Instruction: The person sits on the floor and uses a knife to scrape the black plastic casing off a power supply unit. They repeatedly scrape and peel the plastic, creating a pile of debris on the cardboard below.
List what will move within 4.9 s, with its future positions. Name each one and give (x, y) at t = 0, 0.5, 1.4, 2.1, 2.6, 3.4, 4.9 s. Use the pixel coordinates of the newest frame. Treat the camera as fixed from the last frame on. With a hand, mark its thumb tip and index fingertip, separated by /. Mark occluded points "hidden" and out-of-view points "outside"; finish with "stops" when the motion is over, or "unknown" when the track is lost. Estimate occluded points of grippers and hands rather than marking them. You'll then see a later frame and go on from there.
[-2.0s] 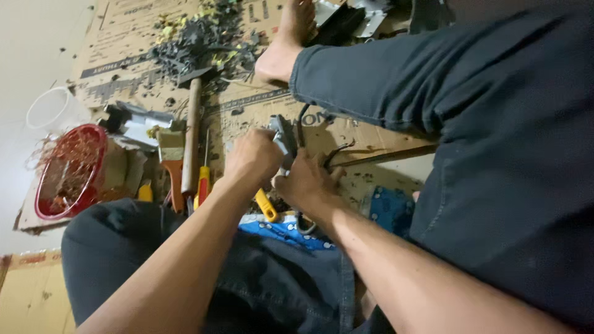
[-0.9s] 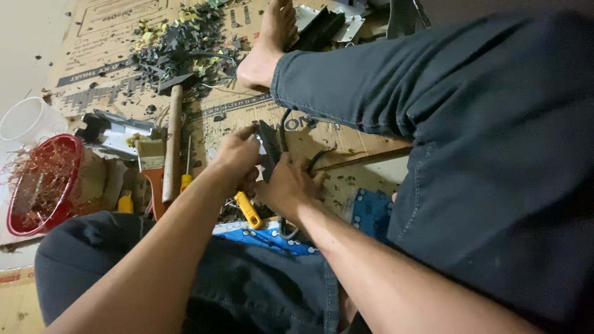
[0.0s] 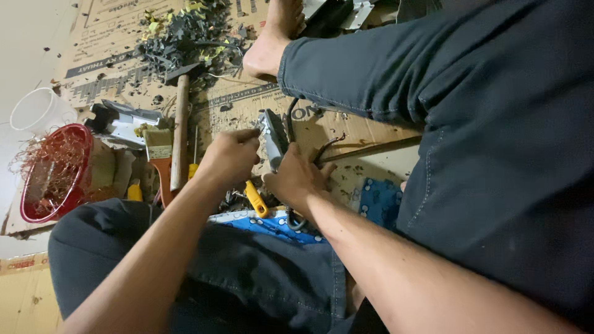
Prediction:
black-coated power supply unit: (274, 143) (274, 143) (273, 149) (273, 149) (273, 150) (268, 149) (248, 97)
small thin metal blade: (254, 132) (258, 127) hidden (255, 117) (254, 117) (238, 132) (186, 75)
left hand: (257, 143)/(261, 136) (259, 138)/(269, 133) (249, 134)/(253, 134) (259, 123)/(263, 116) (257, 124)/(256, 120) (256, 133)/(250, 133) (205, 84)/(204, 85)
right hand: (268, 171)/(292, 152) (263, 170)/(294, 143) (267, 179)/(294, 151) (261, 174)/(292, 152) (264, 174)/(294, 151) (255, 173)/(282, 156) (233, 131)/(261, 109)

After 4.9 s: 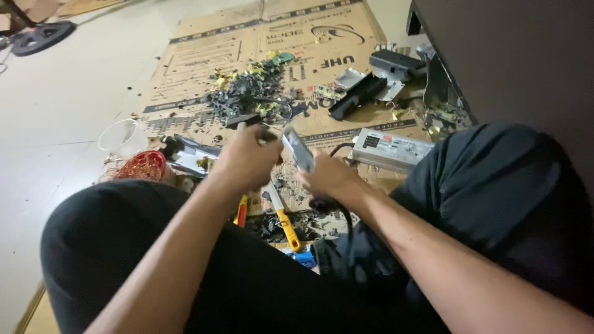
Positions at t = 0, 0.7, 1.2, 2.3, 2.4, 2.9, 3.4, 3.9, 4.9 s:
black-coated power supply unit: (303, 156) (305, 192) (304, 188) (305, 189) (308, 188) (303, 193) stops
small thin metal blade: (269, 139) (293, 181) (294, 177) hidden hidden (297, 191) (299, 189) (298, 186) (303, 183)
left hand: (284, 147)/(278, 146) (293, 188)/(300, 190) (280, 192)/(297, 177) (289, 177)/(291, 168) (303, 176)/(306, 174) (304, 200)/(305, 195) (300, 196)/(307, 198) (299, 188)/(305, 189) (300, 186)/(306, 186)
right hand: (290, 180)/(309, 165) (301, 216)/(317, 191) (294, 210)/(311, 201) (290, 216)/(317, 189) (300, 206)/(315, 194) (300, 228)/(306, 184) (296, 212)/(319, 196) (301, 208)/(321, 198) (301, 213)/(318, 202)

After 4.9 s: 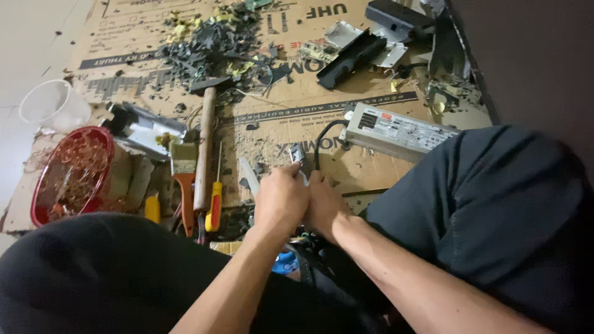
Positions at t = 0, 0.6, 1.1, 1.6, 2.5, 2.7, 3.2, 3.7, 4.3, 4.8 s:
black-coated power supply unit: (302, 174) (289, 182) (296, 177) (296, 174) (293, 169) (293, 168) (294, 178) stops
small thin metal blade: (299, 168) (269, 143) (287, 167) (289, 175) hidden hidden hidden (289, 164) (266, 142) (271, 160)
left hand: (297, 174)/(302, 169) (275, 149)/(270, 141) (290, 178)/(295, 172) (291, 177)/(292, 169) (283, 174)/(283, 174) (293, 177)/(288, 170) (279, 179)/(289, 152) (288, 166)/(296, 151) (272, 153)/(273, 143) (278, 170)/(273, 156)
right hand: (295, 198)/(313, 183) (286, 214)/(305, 185) (294, 208)/(314, 182) (300, 218)/(310, 185) (290, 208)/(302, 179) (289, 211)/(302, 181) (293, 205)/(313, 177) (310, 188)/(321, 176) (312, 183)/(321, 184) (287, 194)/(308, 166)

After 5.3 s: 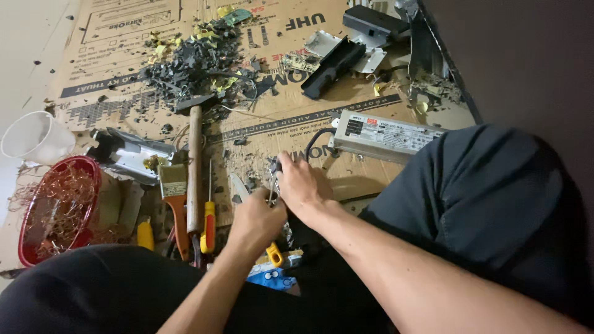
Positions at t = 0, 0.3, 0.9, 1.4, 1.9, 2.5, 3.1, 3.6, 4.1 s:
black-coated power supply unit: (281, 199) (292, 206) (306, 203) stops
small thin metal blade: (272, 191) (281, 200) (302, 195) (301, 196) (302, 195) (301, 197) (302, 195) (299, 195) (297, 196)
left hand: (290, 202)/(285, 200) (321, 217)/(285, 217) (316, 236)/(299, 218) (311, 238)/(296, 218) (316, 242)/(296, 215) (314, 238)/(297, 215) (318, 242)/(299, 210) (314, 238)/(296, 214) (311, 238)/(290, 200)
right hand: (279, 172)/(279, 159) (279, 163)/(283, 158) (303, 161)/(303, 149) (305, 158)/(305, 149) (305, 157)/(310, 154) (305, 160)/(305, 159) (312, 149)/(320, 154) (299, 151)/(308, 151) (316, 151)/(309, 146)

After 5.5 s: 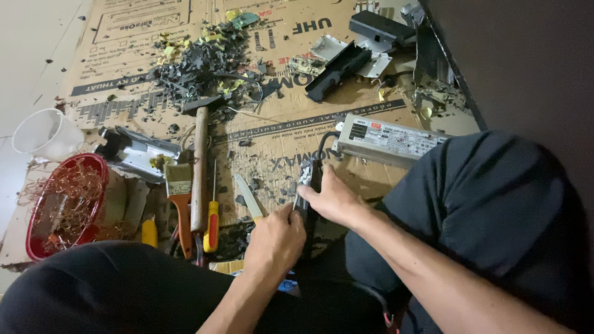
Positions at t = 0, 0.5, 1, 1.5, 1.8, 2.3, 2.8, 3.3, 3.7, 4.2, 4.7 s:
black-coated power supply unit: (309, 204) (307, 211) (308, 213) (306, 215) (305, 215) (303, 214) (306, 216) (308, 216) (306, 216) (294, 220) (294, 220)
small thin metal blade: (297, 200) (302, 186) hidden hidden hidden hidden (303, 181) (303, 178) (299, 172) (295, 164) (291, 157)
left hand: (295, 213)/(296, 212) (297, 195)/(304, 195) (303, 197)/(296, 188) (299, 193)/(300, 194) (298, 197)/(294, 195) (301, 174)/(305, 174) (299, 191)/(308, 186) (298, 188)/(309, 186) (295, 185)/(304, 181) (299, 180)/(297, 179) (296, 171)/(289, 171)
right hand: (298, 187)/(324, 169) (303, 190)/(317, 168) (300, 198)/(315, 167) (301, 188)/(314, 166) (296, 188)/(312, 164) (299, 191)/(315, 165) (302, 189)/(312, 166) (310, 168)/(324, 180) (308, 152)/(325, 180) (292, 197)/(308, 171) (292, 199)/(295, 171)

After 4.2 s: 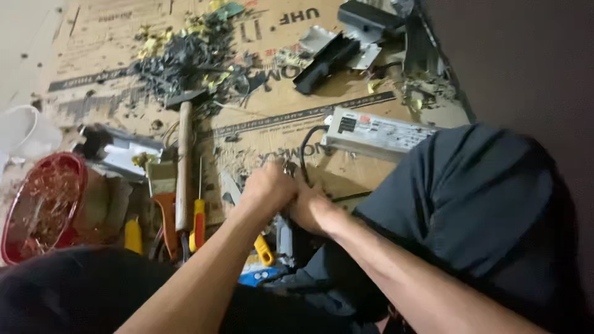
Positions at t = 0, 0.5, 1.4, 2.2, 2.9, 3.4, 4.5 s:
black-coated power supply unit: (285, 218) (283, 219) (279, 203) (288, 198) (282, 202) (280, 200) (283, 190)
small thin metal blade: (283, 162) (278, 155) (272, 163) (278, 184) (271, 213) (273, 200) (274, 185)
left hand: (288, 178)/(286, 177) (284, 169)/(277, 169) (277, 172)/(279, 176) (277, 194)/(282, 187) (276, 222)/(279, 209) (271, 216)/(275, 214) (281, 210)/(281, 200)
right hand: (282, 195)/(299, 168) (280, 198)/(283, 169) (256, 225)/(289, 192) (280, 185)/(307, 178) (276, 198)/(295, 197) (281, 178)/(284, 206) (270, 204)/(288, 196)

